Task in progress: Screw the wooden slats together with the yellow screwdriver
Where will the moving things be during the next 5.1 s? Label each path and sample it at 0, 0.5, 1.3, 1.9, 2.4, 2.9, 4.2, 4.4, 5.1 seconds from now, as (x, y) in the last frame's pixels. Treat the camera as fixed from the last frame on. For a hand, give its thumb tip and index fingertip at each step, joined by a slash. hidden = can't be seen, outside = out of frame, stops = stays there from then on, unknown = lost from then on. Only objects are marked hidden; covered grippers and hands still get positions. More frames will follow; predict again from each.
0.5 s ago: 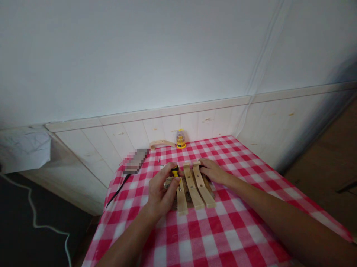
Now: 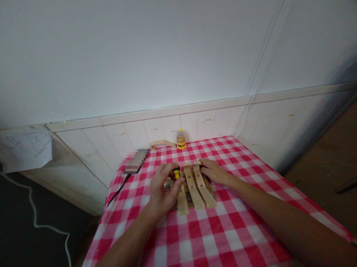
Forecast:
yellow and black screwdriver: (177, 174) (177, 173) (177, 172) (178, 173) (177, 172) (179, 172) (170, 164) (171, 165) (176, 166)
left hand: (181, 176)/(178, 164) (179, 177)/(178, 165) (177, 177)/(176, 163) (179, 179)/(178, 164) (180, 177)/(178, 162) (179, 178)/(177, 162) (172, 169)/(162, 155) (173, 170)/(163, 156) (176, 170)/(170, 157)

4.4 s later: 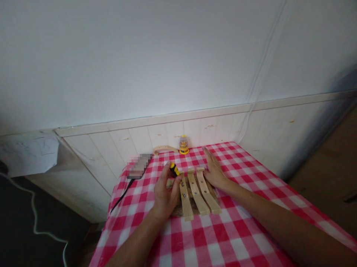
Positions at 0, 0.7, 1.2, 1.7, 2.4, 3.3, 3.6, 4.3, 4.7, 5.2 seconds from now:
yellow and black screwdriver: (175, 171) (180, 171) (178, 171) (179, 170) (177, 171) (180, 176) (180, 176) (180, 178) (181, 178) (185, 180)
left hand: (177, 175)/(168, 162) (180, 176)/(175, 163) (181, 175)/(173, 161) (180, 176)/(174, 162) (181, 175)/(169, 160) (181, 183)/(174, 167) (182, 183)/(174, 167) (183, 184)/(174, 171) (182, 184)/(176, 169) (185, 185)/(180, 170)

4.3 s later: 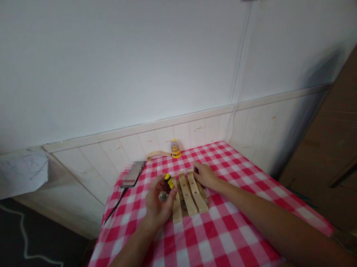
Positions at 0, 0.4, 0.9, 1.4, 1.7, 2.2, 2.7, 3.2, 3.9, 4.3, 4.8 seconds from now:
yellow and black screwdriver: (170, 182) (170, 182) (173, 183) (164, 174) (167, 175) (168, 174) (169, 174) (168, 174) (166, 179) (171, 180) (168, 178)
left hand: (173, 187)/(163, 176) (172, 187)/(165, 173) (174, 188)/(168, 174) (169, 179)/(155, 166) (171, 180)/(162, 168) (170, 178)/(163, 166) (170, 180)/(165, 166) (169, 179)/(162, 164) (168, 187)/(157, 168) (170, 188)/(165, 170) (172, 184)/(163, 169)

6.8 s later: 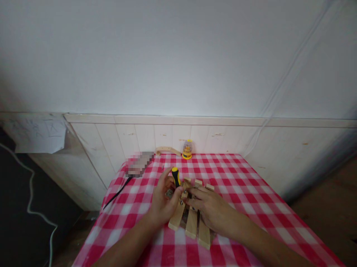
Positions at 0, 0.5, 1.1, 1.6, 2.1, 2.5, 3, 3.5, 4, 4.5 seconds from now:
yellow and black screwdriver: (177, 178) (175, 178) (173, 179) (179, 177) (183, 175) (180, 173) (184, 166) (182, 170) (185, 175) (188, 177)
wooden slat assembly: (193, 209) (193, 209) (193, 207) (193, 207) (194, 207) (194, 206) (194, 204) (198, 197) stops
left hand: (180, 185)/(173, 167) (178, 186)/(170, 171) (176, 187)/(172, 172) (182, 182)/(181, 176) (185, 180)/(187, 179) (183, 177)/(184, 178) (188, 172)/(187, 172) (186, 175)/(185, 173) (191, 181)/(185, 175) (191, 182)/(191, 182)
right hand: (191, 207)/(179, 202) (189, 206)/(179, 203) (192, 203)/(181, 205) (193, 202)/(182, 207) (192, 202)/(180, 205) (192, 202)/(181, 205) (194, 200)/(181, 203) (199, 193)/(185, 195) stops

